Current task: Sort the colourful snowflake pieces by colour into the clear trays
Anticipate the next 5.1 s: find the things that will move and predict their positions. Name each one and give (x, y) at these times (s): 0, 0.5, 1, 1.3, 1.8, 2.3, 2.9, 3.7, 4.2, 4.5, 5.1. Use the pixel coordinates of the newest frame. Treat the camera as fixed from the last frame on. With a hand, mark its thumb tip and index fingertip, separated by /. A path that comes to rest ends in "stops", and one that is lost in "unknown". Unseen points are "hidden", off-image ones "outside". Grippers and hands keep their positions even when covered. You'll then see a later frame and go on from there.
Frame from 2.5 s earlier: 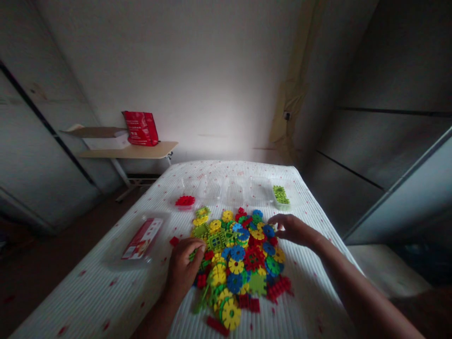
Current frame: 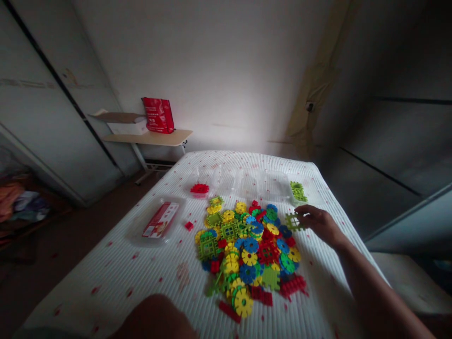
lime green lattice piece: (294, 221) (298, 227) (301, 235) (300, 235) (300, 234) (300, 234) (300, 234) (302, 234) (304, 236) (306, 231) (285, 229)
lime green solid square piece: hidden hidden hidden hidden hidden (215, 217) (243, 229) (259, 235) stops
right hand: (298, 217)/(296, 213) (302, 221)/(299, 219) (304, 228)/(300, 228) (304, 228)/(299, 228) (303, 228)/(299, 228) (302, 228)/(298, 228) (302, 227)/(298, 228) (304, 231)/(299, 225) (305, 241)/(295, 228) (307, 238)/(297, 225) (264, 251)/(249, 228)

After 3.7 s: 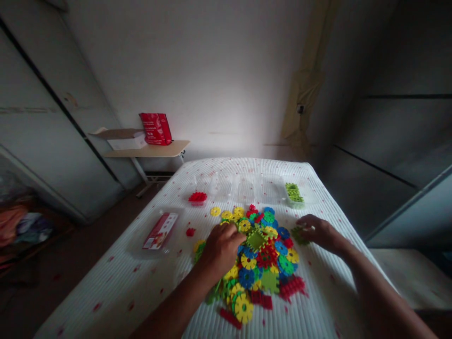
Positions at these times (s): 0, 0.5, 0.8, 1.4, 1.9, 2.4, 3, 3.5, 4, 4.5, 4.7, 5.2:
lime green lattice piece: (300, 234) (302, 237) (303, 232) (281, 231) (261, 230) (259, 225) (257, 220) (298, 190) hidden hidden hidden hidden
lime green solid square piece: (256, 239) (255, 239) (255, 239) (255, 240) (261, 230) (238, 234) (257, 219) (297, 190) hidden hidden hidden hidden
lime green lattice piece: (229, 237) (229, 237) (229, 237) (229, 237) (229, 237) (229, 237) (229, 237) (229, 237) (229, 237) (252, 238) (251, 238) (254, 229)
left hand: (236, 242)/(245, 245) (210, 239)/(220, 240) (198, 238)/(207, 237) (200, 238)/(207, 238) (199, 238)/(207, 237) (199, 239)/(207, 237) (200, 237)/(206, 237) (200, 238)/(206, 237) (199, 238)/(206, 236) (199, 238)/(206, 237) (198, 238)/(206, 236) (199, 234)/(201, 228)
right hand: (302, 232)/(296, 226) (303, 242)/(293, 229) (304, 238)/(294, 226) (262, 255)/(247, 233) (267, 245)/(252, 224) (242, 248)/(234, 232) (263, 230)/(250, 211) (303, 197)/(295, 185) (298, 194)/(291, 185) (257, 247)/(248, 234) (255, 248)/(246, 235) (255, 236)/(246, 221)

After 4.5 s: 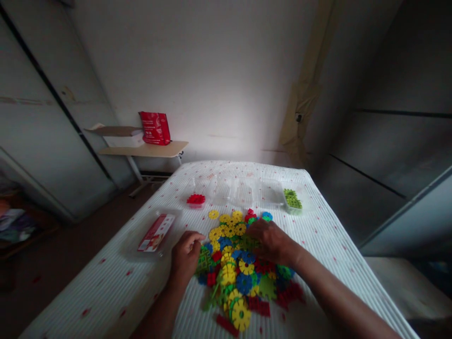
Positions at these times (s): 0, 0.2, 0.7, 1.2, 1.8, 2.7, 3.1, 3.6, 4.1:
lime green lattice piece: (250, 242) (250, 243) (254, 233) (204, 261) (249, 227) (296, 192) (290, 190) hidden hidden
lime green lattice piece: (205, 259) (205, 259) (205, 259) (199, 268) (200, 265) (295, 194) (290, 191) hidden hidden
left hand: (197, 242)/(204, 240) (196, 241)/(204, 239) (197, 237)/(199, 231) (187, 232)/(192, 226) (183, 230)/(193, 226) (187, 230)/(196, 227) (188, 230)/(196, 228) (195, 233)/(199, 231) (227, 337)/(235, 292)
right hand: (256, 251)/(246, 238) (254, 253)/(245, 239) (254, 240)/(246, 225) (207, 280)/(196, 257) (201, 283)/(199, 253) (296, 196)/(296, 182) (293, 193)/(288, 180) (283, 209)/(277, 204) (270, 301)/(270, 290)

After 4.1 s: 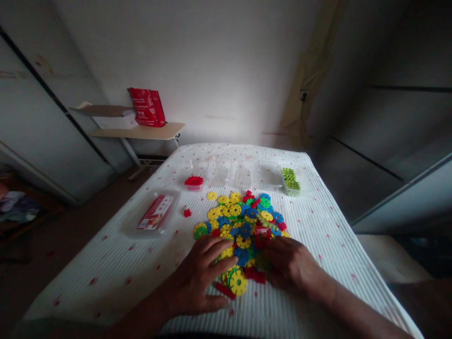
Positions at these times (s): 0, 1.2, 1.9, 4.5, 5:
left hand: (225, 301)/(232, 264) (223, 224)/(231, 216) (210, 216)/(218, 210) unknown
right hand: (265, 272)/(265, 262) (282, 215)/(276, 218) unknown

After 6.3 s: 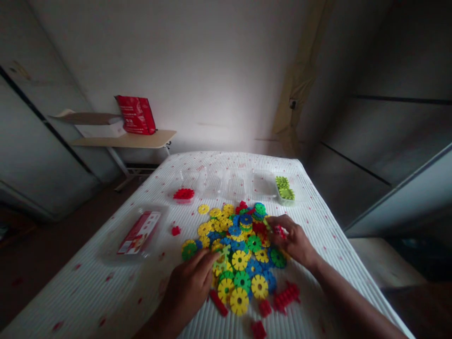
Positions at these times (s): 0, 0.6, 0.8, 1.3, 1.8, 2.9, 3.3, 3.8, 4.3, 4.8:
lime green solid square piece: (269, 226) hidden hidden hidden hidden (248, 232) (248, 232) (248, 234) (248, 239) (301, 189)
lime green lattice piece: (223, 255) (240, 226) (237, 223) (239, 222) (241, 221) (244, 231) (245, 232) (245, 233) (247, 239) (301, 189)
left hand: (208, 266)/(221, 255) (228, 225)/(237, 216) (223, 226)/(232, 214) (224, 226)/(234, 215) (228, 225)/(235, 217) (238, 233)/(241, 229) (240, 237)/(243, 229) (239, 235)/(241, 229) (240, 238)/(242, 229) (233, 232)/(240, 227)
right hand: (271, 233)/(267, 222) (260, 219)/(253, 220) (262, 224)/(258, 218) (264, 246)/(257, 228) (266, 233)/(261, 224) (252, 239)/(246, 223) (252, 239)/(246, 224) (250, 240)/(247, 223) (253, 240)/(254, 240) (305, 188)/(305, 192)

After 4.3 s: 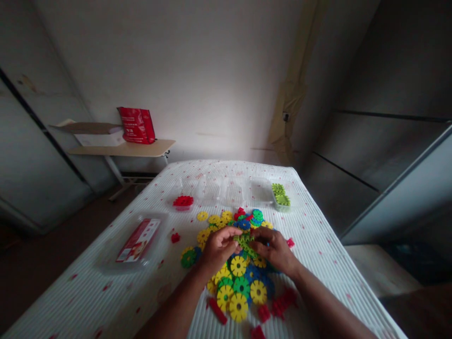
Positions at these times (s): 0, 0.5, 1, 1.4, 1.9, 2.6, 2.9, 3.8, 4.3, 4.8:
lime green solid square piece: (246, 244) (295, 195) (286, 199) hidden hidden hidden hidden hidden hidden hidden
lime green lattice piece: (245, 243) (295, 195) (286, 199) hidden hidden hidden hidden hidden hidden hidden
red square lattice piece: hidden hidden hidden hidden hidden (255, 236) (261, 238) (256, 240) (248, 246) (218, 218)
left hand: (238, 242)/(241, 234) (232, 238)/(238, 232) (234, 240)/(239, 237) (228, 236)/(232, 234) (208, 233)/(204, 228) (222, 236)/(223, 227) (223, 237)/(226, 228) (238, 244)/(238, 239) (239, 247)/(244, 240) (207, 221)/(209, 216)
right hand: (251, 244)/(252, 245) (299, 194)/(299, 198) (292, 191)/(297, 194) (289, 216)/(288, 222) (277, 241)/(277, 229) (262, 275)/(253, 245) (268, 251)/(263, 230) (260, 254)/(257, 230) (255, 261)/(250, 235) (262, 252)/(258, 231)

